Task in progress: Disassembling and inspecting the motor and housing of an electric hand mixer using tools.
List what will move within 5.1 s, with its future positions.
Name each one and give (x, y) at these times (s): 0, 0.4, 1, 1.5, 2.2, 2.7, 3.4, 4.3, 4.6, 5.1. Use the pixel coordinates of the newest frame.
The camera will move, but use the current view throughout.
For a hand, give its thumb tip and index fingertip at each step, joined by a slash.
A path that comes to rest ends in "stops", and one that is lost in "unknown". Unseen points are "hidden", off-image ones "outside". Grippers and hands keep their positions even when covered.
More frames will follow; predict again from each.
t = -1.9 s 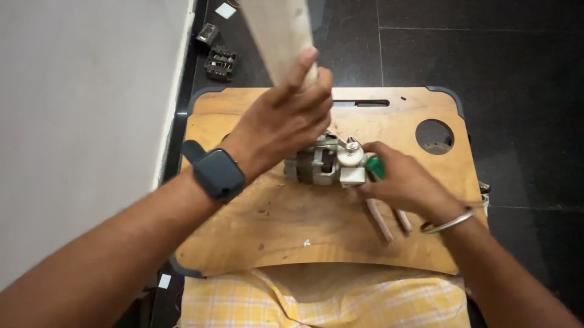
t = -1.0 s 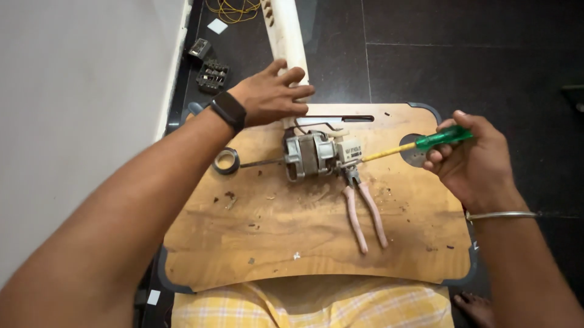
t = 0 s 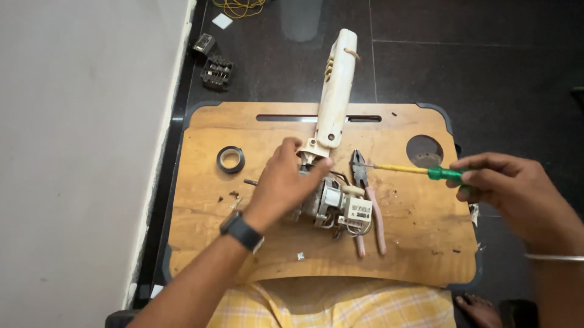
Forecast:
white plastic housing with metal motor: (328, 133) (328, 134) (314, 139) stops
green-handled screwdriver with yellow shaft: (433, 172) (423, 174) (413, 188) (398, 192) (386, 203) (373, 201) (383, 202) (382, 202) (382, 201) (423, 175)
left hand: (329, 162)/(297, 144) (330, 154)/(328, 158) (316, 168)/(316, 163) (320, 172)/(317, 168) (315, 176)/(314, 169) (276, 150)/(304, 166) (276, 149)/(300, 168) (278, 147)/(304, 167) (279, 148)/(302, 167) (313, 180)/(310, 163)
right hand: (468, 174)/(455, 174) (453, 179)/(443, 174) (452, 192)/(438, 186) (435, 193)/(422, 192) (424, 214)/(414, 211) (403, 212)/(404, 209) (408, 212)/(412, 206) (409, 213)/(412, 208) (407, 212)/(411, 206) (453, 168)/(449, 173)

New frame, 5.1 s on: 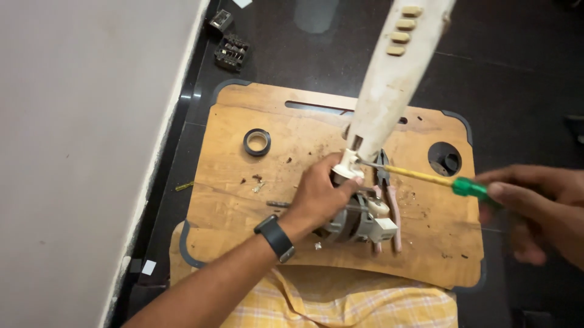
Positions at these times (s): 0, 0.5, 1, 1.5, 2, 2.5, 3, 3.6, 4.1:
white plastic housing with metal motor: (367, 138) (393, 123) (393, 121) (382, 129) (346, 139) (358, 130) (356, 130) (335, 118) (341, 129)
green-handled screwdriver with yellow shaft: (461, 186) (435, 235) (428, 232) (487, 218) (441, 190) (439, 232) (467, 197) (350, 263) (440, 193)
white knob with screw: hidden (378, 101) (375, 99) (358, 119) hidden hidden hidden (360, 118) (365, 133)
left hand: (358, 178)/(354, 160) (338, 171)/(348, 149) (331, 169)/(338, 148) (347, 172)/(336, 142) (336, 165)/(346, 159) (339, 163)/(349, 159) (337, 149)/(366, 153) (354, 136)/(350, 155) (330, 131)/(363, 146)
right hand: (497, 183)/(486, 187) (447, 251)/(439, 243) (440, 244)/(432, 237) (509, 217)/(493, 203) (459, 194)/(444, 180) (454, 216)/(417, 221) (449, 221)/(434, 193) (319, 267)/(352, 238) (428, 194)/(444, 202)

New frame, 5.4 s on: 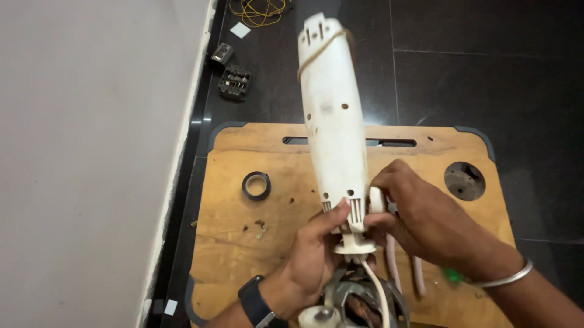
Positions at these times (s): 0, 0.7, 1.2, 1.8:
left hand: (342, 198)/(375, 215) (351, 205)/(376, 213) stops
right hand: (366, 221)/(379, 194) (381, 207)/(374, 201) (388, 207)/(385, 176) (373, 210)/(372, 194)

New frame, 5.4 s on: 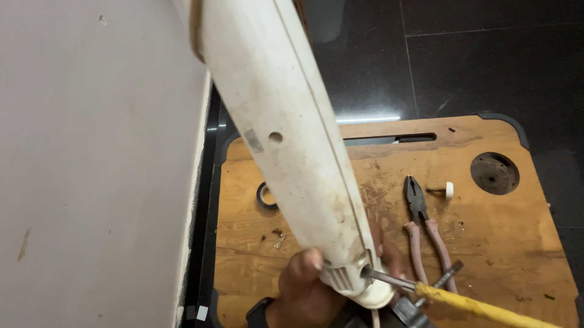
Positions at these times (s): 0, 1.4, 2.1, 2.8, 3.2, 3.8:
white plastic housing with metal motor: (331, 241) (323, 226) (328, 205) (336, 210) stops
green-handled screwdriver with yellow shaft: hidden hidden (493, 268) (505, 272) (500, 289) (500, 277)
left hand: (314, 258)/(380, 245) (302, 222)/(359, 244) (314, 199)/(358, 220) (327, 204)/(363, 219) stops

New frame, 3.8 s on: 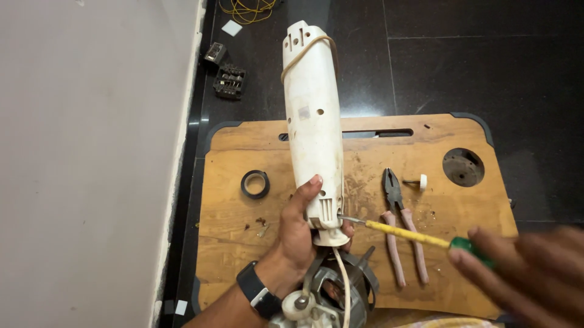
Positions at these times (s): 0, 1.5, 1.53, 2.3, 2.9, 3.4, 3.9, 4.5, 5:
white plastic housing with metal motor: (321, 187) (321, 180) (322, 181) (309, 164) (313, 170) (319, 177) (314, 176) (315, 171) (315, 171)
green-handled screwdriver with yellow shaft: (459, 248) (456, 243) (457, 240) (429, 193) (429, 208) (426, 221) (423, 219) (414, 197) (411, 194)
left hand: (313, 177)/(342, 196) (316, 170)/(340, 187) (316, 169)/(340, 188) (302, 153)/(330, 175) (303, 163)/(337, 185) (310, 165)/(330, 168) (297, 167)/(326, 166) (302, 159)/(325, 168) (302, 157)/(324, 164)
right hand: (465, 276)/(450, 239) (469, 233)/(463, 221) (470, 234)/(463, 223) (451, 203)/(444, 195) (463, 213)/(455, 209) (469, 220)/(469, 231) (436, 221)/(443, 202) (464, 201)/(468, 196) (452, 205)/(456, 195)

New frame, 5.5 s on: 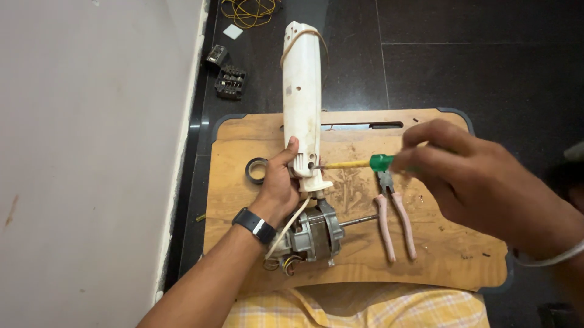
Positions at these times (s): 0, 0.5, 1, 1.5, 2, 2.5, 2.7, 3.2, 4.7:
white plastic housing with metal motor: (304, 149) (304, 150) (300, 151) (298, 151) (298, 151) (305, 150) (306, 150) (325, 155) (318, 147)
green-handled screwdriver with yellow shaft: (378, 163) (379, 167) (379, 171) (373, 176) (374, 176) (394, 178) (400, 173) (373, 198) (357, 180)
left hand: (292, 138)/(313, 147) (292, 138)/(314, 146) (293, 133)/(311, 144) (295, 133)/(310, 146) (295, 133)/(310, 146) (292, 138)/(317, 143) (300, 137)/(316, 142) (329, 151)/(329, 144) (337, 124)/(315, 104)
right hand: (404, 177)/(405, 166) (396, 177)/(403, 159) (405, 179)/(409, 170) (402, 187)/(406, 179) (393, 194)/(400, 184) (402, 194)/(411, 184) (415, 180)/(403, 171) (331, 209)/(351, 171) (314, 192)/(349, 161)

